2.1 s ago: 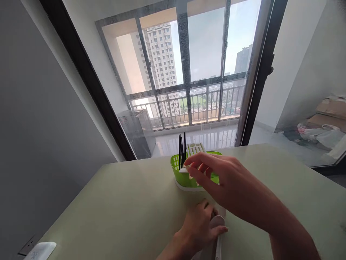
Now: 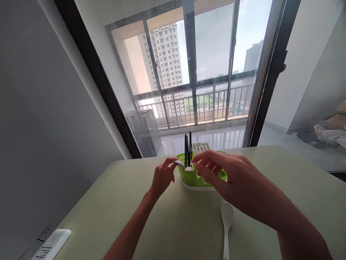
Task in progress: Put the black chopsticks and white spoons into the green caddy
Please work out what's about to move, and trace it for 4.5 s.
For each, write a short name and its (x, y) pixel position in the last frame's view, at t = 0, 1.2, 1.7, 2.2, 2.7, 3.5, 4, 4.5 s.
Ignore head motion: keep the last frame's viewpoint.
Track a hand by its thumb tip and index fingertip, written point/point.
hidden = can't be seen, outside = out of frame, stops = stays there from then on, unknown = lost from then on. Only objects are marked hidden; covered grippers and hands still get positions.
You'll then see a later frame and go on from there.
green plastic caddy: (201, 173) (201, 173) (201, 173) (201, 173) (201, 173) (201, 173) (201, 173) (208, 168)
white spoon: (227, 226) (227, 226) (227, 226) (182, 167) (166, 146) (176, 160) (216, 151) (216, 151)
left hand: (177, 163)/(178, 163) (175, 170)/(180, 163) unknown
right hand: (197, 165)/(193, 168) (198, 165)/(195, 168) (198, 167)/(194, 169) (203, 164)/(198, 167) (204, 163)/(200, 168) (206, 163)/(202, 166) (196, 155)/(195, 147) (205, 155)/(207, 146)

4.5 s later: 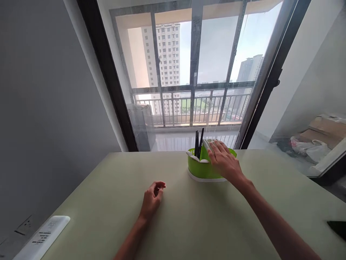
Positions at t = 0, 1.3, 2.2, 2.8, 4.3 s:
green plastic caddy: (210, 163) (236, 160) stops
left hand: (163, 187)/(165, 186) (156, 190)/(148, 177) (163, 197)/(161, 184) (158, 194)/(159, 196) (151, 191)/(150, 197)
right hand: (209, 150)/(209, 144) (211, 200)/(207, 190) (217, 201)/(209, 193) (216, 201)/(211, 201) (219, 201)/(213, 201)

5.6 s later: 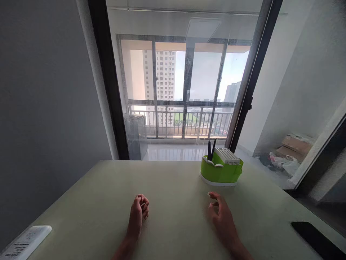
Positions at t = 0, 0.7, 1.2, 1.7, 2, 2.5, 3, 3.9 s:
green plastic caddy: (221, 168) (221, 168) (219, 169) (213, 168) (206, 169) (189, 175) (185, 183) (186, 186)
left hand: (144, 197)/(142, 204) (146, 194)/(147, 202) (154, 197)/(153, 203) (160, 200)/(159, 205) (161, 203)/(160, 207) (164, 203)/(161, 210) (164, 205)/(163, 213) (140, 172)/(144, 174)

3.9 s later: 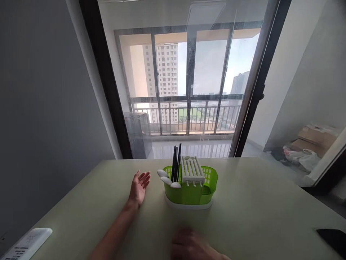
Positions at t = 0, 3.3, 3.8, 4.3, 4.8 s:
bunch of black chopsticks: (176, 165) (118, 203) (109, 218) (102, 227) (102, 232)
left hand: (141, 172)/(145, 174) (129, 174)/(130, 177) (126, 192)/(123, 198) (118, 207)/(112, 208) (116, 208)/(107, 206)

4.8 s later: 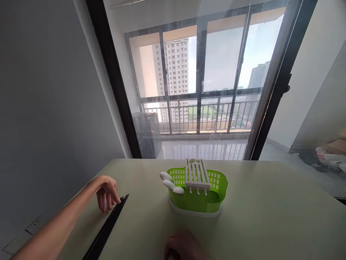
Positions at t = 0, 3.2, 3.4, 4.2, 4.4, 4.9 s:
white spoon: (169, 184) (129, 228) (132, 229) (133, 232) (133, 232) (142, 206)
white spoon: (166, 176) (121, 231) (124, 233) (124, 237) (124, 235) (129, 212)
white spoon: (178, 190) (136, 219) (137, 221) (139, 223) (139, 222) (140, 221)
left hand: (120, 207)/(113, 203) (146, 207)/(129, 211) (146, 209)/(130, 208) (147, 206)/(138, 209) (145, 206)/(138, 209) (171, 190)/(172, 174)

